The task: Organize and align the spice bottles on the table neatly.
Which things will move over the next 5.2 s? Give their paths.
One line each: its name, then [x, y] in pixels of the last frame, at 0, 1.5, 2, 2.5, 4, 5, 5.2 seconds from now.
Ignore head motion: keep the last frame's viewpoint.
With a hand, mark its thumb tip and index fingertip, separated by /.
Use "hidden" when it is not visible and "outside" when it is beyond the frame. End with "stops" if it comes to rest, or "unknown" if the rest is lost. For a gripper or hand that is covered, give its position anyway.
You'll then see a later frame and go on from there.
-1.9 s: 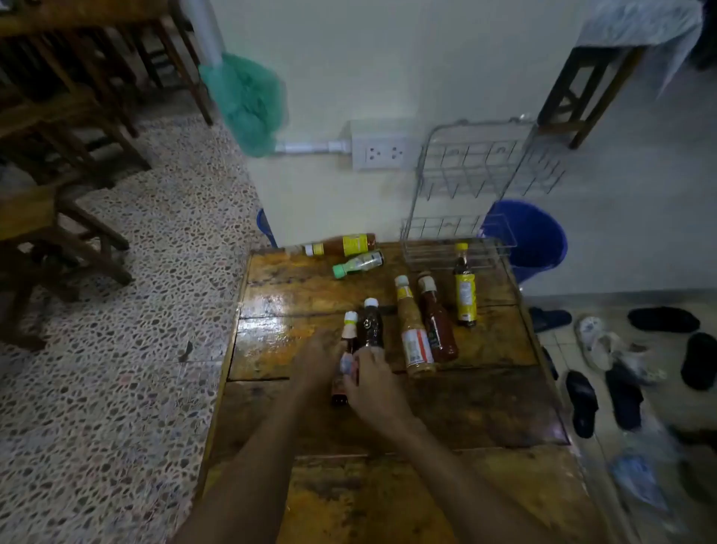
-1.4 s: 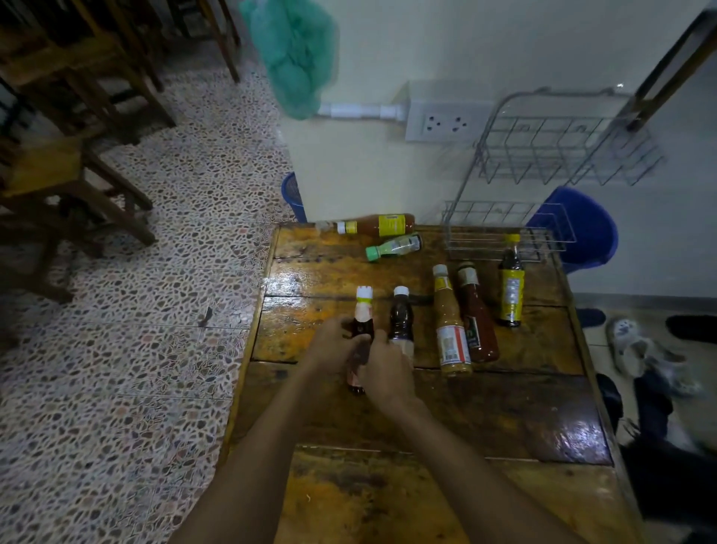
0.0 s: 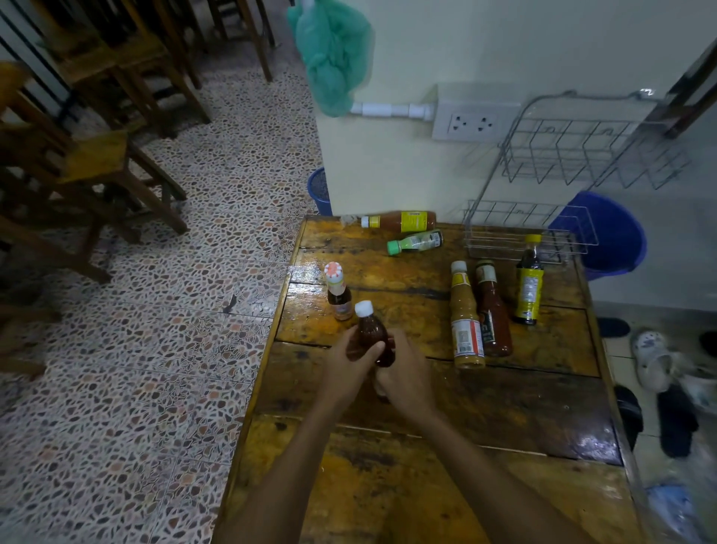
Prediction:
dark sauce bottle with white cap: [375, 341] [335, 327] stops
tall orange chili sauce bottle with white cap: [465, 316] [465, 316] [465, 308] [394, 298] [373, 286] stops
red ketchup bottle with gold cap: [493, 311] [493, 311] [493, 311] [493, 311] [489, 316] [381, 330] [380, 330]
left hand: [378, 346]/[365, 326] [448, 350]/[435, 344] [466, 324]/[460, 328] [403, 321]/[388, 303] [500, 336]/[474, 318] [394, 343]/[368, 318] [395, 344]/[370, 319]
right hand: [371, 361]/[379, 340] [460, 349]/[478, 325] [463, 349]/[472, 329] [401, 318]/[396, 296] [486, 351]/[488, 347] [387, 337]/[385, 308] [386, 340]/[385, 312]

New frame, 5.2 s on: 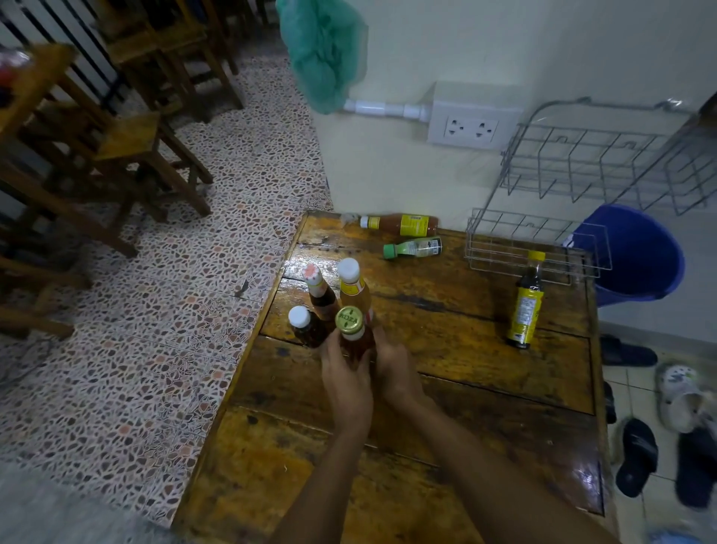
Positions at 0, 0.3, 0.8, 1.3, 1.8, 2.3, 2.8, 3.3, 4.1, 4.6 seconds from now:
soy sauce bottle with yellow cap and label: [525, 304] [525, 304] [529, 293] [462, 313] [390, 371] [302, 367] stops
small bottle with green cap: [413, 248] [413, 248] [413, 248] [413, 248] [413, 248] [413, 248] [413, 248] [413, 248] [413, 261] [395, 367]
left hand: [369, 354]/[346, 326] [371, 374]/[355, 370] [546, 305]/[510, 289] [470, 324]/[454, 296] [401, 374]/[374, 353] [316, 371]/[299, 360] [313, 377]/[285, 364] [439, 334]/[443, 344] [422, 264]/[402, 262] [402, 372]/[381, 354]
right hand: [361, 348]/[364, 320] [403, 355]/[415, 319] [520, 332]/[546, 312] [470, 315]/[457, 312] [387, 370]/[380, 367] [313, 373]/[310, 364] [318, 382]/[314, 357] [434, 309]/[432, 287] [431, 283]/[434, 266] [399, 375]/[391, 357]

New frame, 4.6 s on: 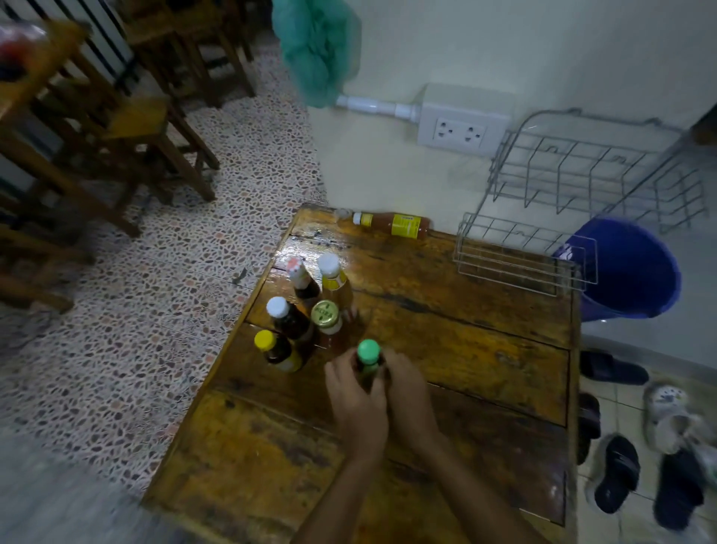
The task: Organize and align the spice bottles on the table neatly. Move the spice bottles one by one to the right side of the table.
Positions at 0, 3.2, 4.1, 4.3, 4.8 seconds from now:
small bottle with green cap: [369, 363] [317, 369] stops
amber sauce bottle with yellow label and white cap: [394, 224] [296, 429] [282, 404] [281, 406] [272, 465]
left hand: [375, 369]/[356, 349] [300, 443]/[289, 416] [288, 417]/[289, 390] [288, 422]/[291, 396] [311, 474]/[314, 435]
right hand: [373, 371]/[367, 353] [310, 445]/[310, 423] [296, 452]/[296, 391] [308, 450]/[308, 393] [273, 434]/[311, 416]

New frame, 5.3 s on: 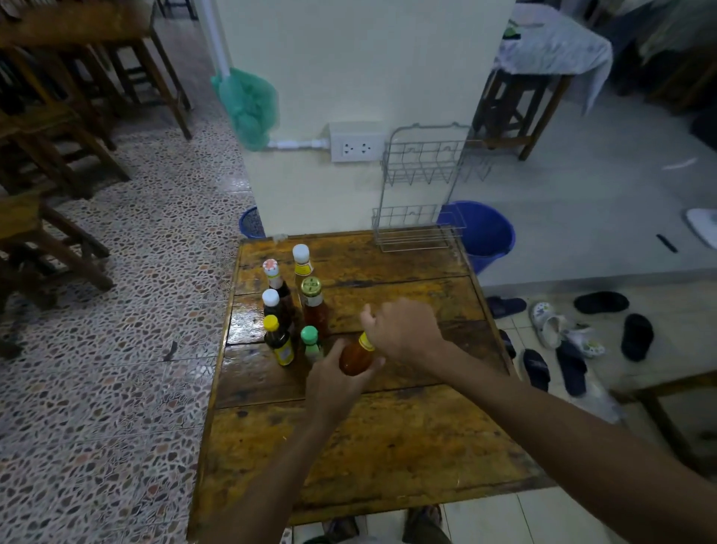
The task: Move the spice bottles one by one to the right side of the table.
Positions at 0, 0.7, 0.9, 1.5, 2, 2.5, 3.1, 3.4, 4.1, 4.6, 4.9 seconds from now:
small bottle with green cap: [313, 344] [313, 344] [313, 344] [313, 344] [313, 344] [313, 344] [314, 351] [349, 352] [449, 368] [507, 361] [507, 345]
amber sauce bottle with yellow label and white cap: [357, 356] [388, 361] [419, 320] [500, 299] [490, 316] stops
left hand: [382, 358]/[360, 353] [414, 371]/[384, 359] [442, 344]/[424, 321] [488, 316]/[489, 289] [482, 334]/[476, 304] [386, 347]/[352, 333] [319, 352]/[308, 337] [363, 355]/[355, 334] [472, 375]/[468, 360] [518, 376]/[510, 362] [497, 353]/[498, 348]
right hand: [364, 306]/[386, 326] [404, 328]/[415, 339] [414, 324]/[432, 318] [495, 312]/[504, 291] [488, 331]/[497, 306] [418, 349]/[421, 334] [314, 352]/[310, 332] [338, 346]/[349, 336] [454, 349]/[465, 350] [503, 349]/[519, 352] [505, 345]/[514, 330]

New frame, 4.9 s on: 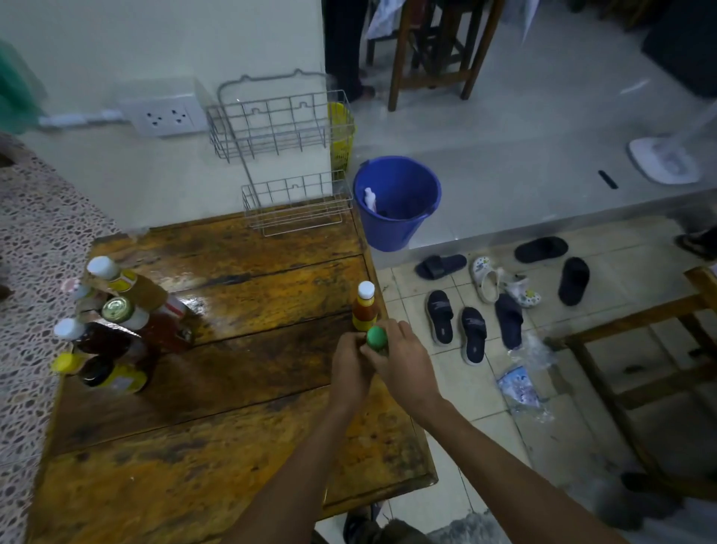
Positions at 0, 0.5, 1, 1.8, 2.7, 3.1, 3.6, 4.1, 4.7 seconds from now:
soy sauce bottle with yellow cap and label: [103, 374] [103, 374] [103, 374] [91, 369] [224, 369] [286, 380] [371, 373] [381, 360] [379, 357]
left hand: [367, 352]/[369, 345] [365, 346]/[368, 340] [354, 362]/[340, 340] [99, 365]/[102, 359] [243, 379]/[231, 352] [302, 396]/[296, 353] [377, 381]/[373, 367] [382, 375]/[377, 361] [388, 368]/[376, 357]
right hand: [365, 348]/[379, 327] [373, 343]/[378, 326] [358, 370]/[369, 357] [61, 377]/[56, 348] [211, 337]/[227, 340] [277, 335]/[297, 356] [360, 368]/[379, 363] [374, 368]/[389, 345] [371, 367]/[391, 341]

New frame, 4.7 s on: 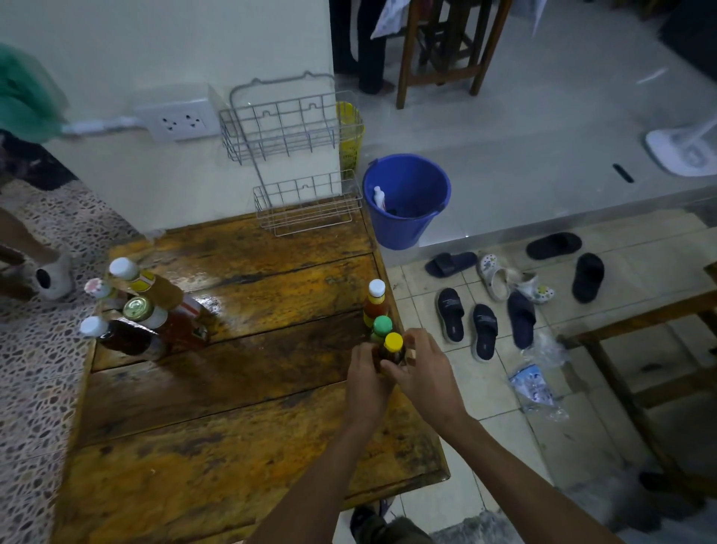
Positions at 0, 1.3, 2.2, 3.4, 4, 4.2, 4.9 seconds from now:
dark sauce bottle with white cap: [127, 338] [118, 334] [195, 390] [330, 394] [401, 398] [400, 394] [390, 379]
left hand: [399, 365]/[388, 355] [137, 341]/[112, 320] [221, 388]/[204, 379] [354, 400]/[339, 375] [414, 408]/[404, 381] [406, 409]/[400, 381] [370, 400]/[355, 373]
right hand: [382, 364]/[402, 338] [108, 330]/[89, 314] [162, 377]/[196, 362] [316, 374]/[335, 369] [392, 392]/[412, 380] [392, 391]/[411, 376] [360, 369]/[390, 344]

